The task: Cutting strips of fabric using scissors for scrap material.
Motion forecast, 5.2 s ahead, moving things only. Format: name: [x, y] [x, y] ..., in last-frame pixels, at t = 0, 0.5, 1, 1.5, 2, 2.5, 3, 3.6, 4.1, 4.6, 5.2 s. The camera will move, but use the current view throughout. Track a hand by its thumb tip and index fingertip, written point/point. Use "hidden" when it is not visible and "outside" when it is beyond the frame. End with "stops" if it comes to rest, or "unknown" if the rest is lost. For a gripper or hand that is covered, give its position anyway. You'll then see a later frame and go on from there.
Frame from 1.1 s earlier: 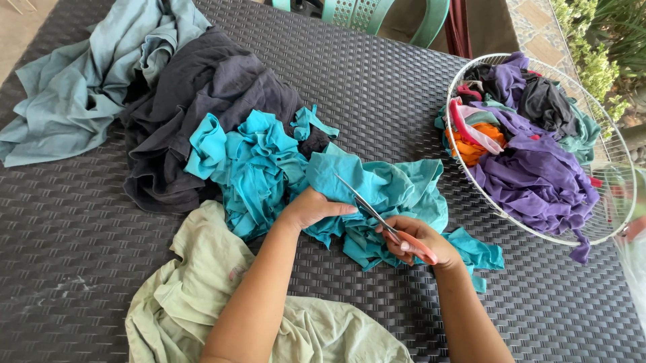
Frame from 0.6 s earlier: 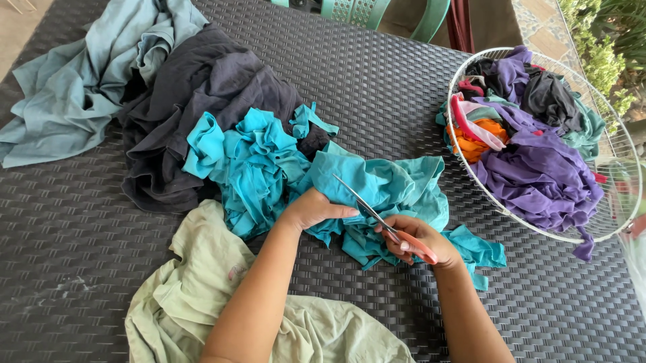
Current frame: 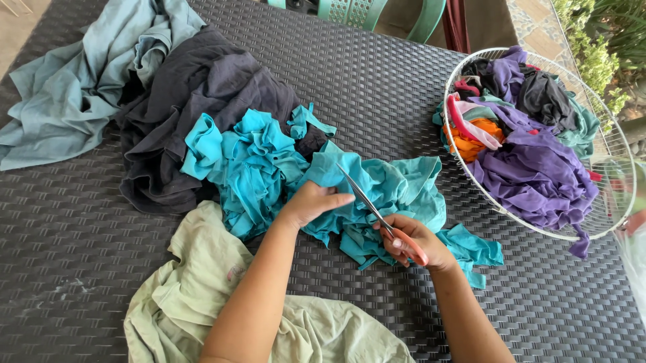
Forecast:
orange-handled scissors: [386, 224] [385, 227] [388, 226] [385, 224] [383, 225] [380, 223] [394, 203] [422, 193] [418, 191] [433, 201] [443, 204]
teal fabric strip: hidden hidden hidden hidden hidden [340, 204] [346, 204] [347, 218] [253, 145] hidden hidden
left hand: [351, 202]/[354, 176] [341, 190]/[342, 171] [344, 204]/[347, 172] [347, 209]/[352, 183] [346, 214]/[354, 188] [349, 221]/[358, 197] [336, 186]/[343, 160] [353, 215]/[363, 206] [274, 180]/[270, 159] [401, 205]/[375, 211] [388, 184]/[384, 169]
right hand: [393, 241]/[376, 229] [394, 244]/[376, 231] [401, 246]/[378, 230] [397, 248]/[376, 229] [393, 245]/[376, 229] [389, 244]/[371, 227] [391, 217]/[382, 208] [411, 202]/[418, 188] [409, 203]/[415, 186] [421, 212]/[436, 192] [433, 212]/[447, 194]

